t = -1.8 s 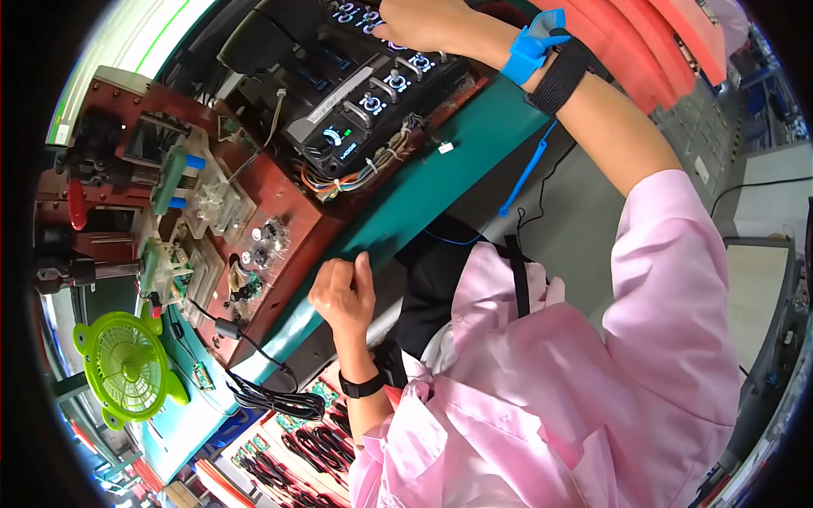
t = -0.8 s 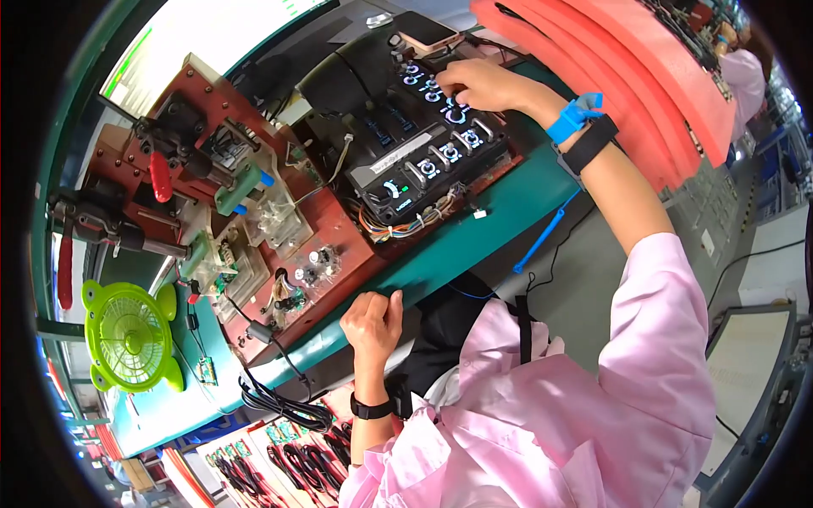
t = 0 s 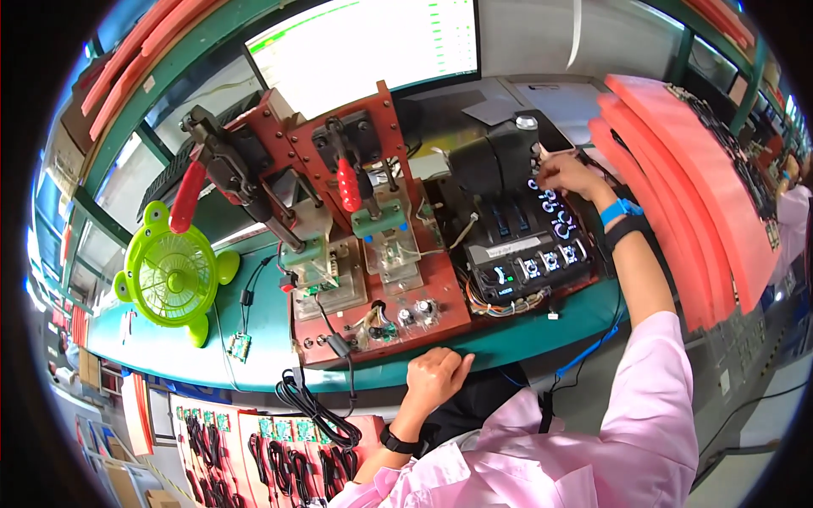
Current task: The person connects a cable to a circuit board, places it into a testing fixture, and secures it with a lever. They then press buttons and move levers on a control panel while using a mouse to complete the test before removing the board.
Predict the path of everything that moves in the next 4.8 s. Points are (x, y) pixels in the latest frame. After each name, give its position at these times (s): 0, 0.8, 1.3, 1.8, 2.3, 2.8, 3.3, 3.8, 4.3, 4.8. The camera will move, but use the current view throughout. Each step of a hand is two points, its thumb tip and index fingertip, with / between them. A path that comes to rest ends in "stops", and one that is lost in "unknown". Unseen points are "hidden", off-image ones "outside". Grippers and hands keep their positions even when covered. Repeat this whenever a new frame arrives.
black dual throttle lever: (489, 161) (489, 161) (489, 161) (470, 139) (461, 147) (484, 197) (490, 172) (467, 156) (461, 145) (455, 150)
right hand: (542, 184)/(542, 183) (537, 169)/(537, 163) (470, 130)/(473, 106) (432, 140)/(455, 136) (419, 146)/(446, 147) (486, 224)/(457, 179) (493, 197)/(484, 139) (431, 157)/(448, 137) (426, 147)/(448, 142) (426, 150)/(445, 146)

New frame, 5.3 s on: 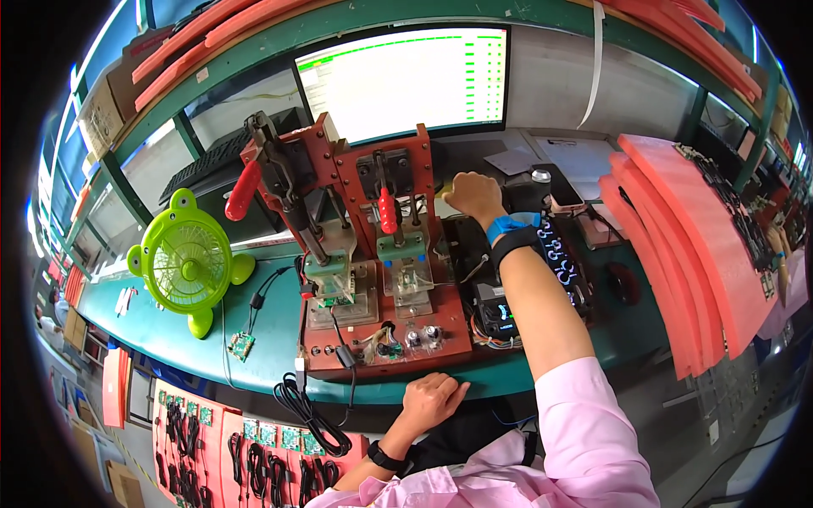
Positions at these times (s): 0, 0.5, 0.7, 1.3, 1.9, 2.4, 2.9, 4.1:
black dual throttle lever: (474, 197) (480, 188) (509, 205) stops
right hand: (455, 191)/(463, 187) (455, 170)/(463, 175) (526, 150)/(535, 154) (610, 276)/(622, 256) (614, 280)/(618, 264) stops

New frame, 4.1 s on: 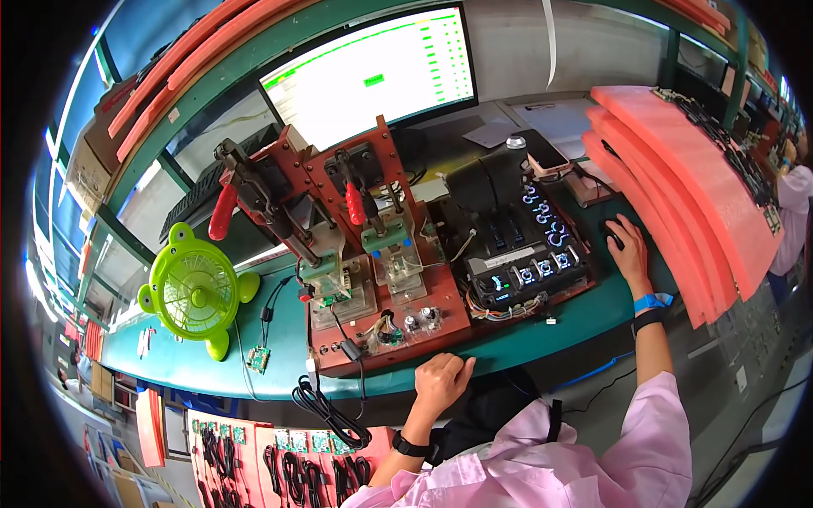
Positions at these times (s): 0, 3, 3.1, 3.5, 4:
coiled black USB cable: (330, 415) (330, 415) (330, 415) (330, 415) (365, 438)

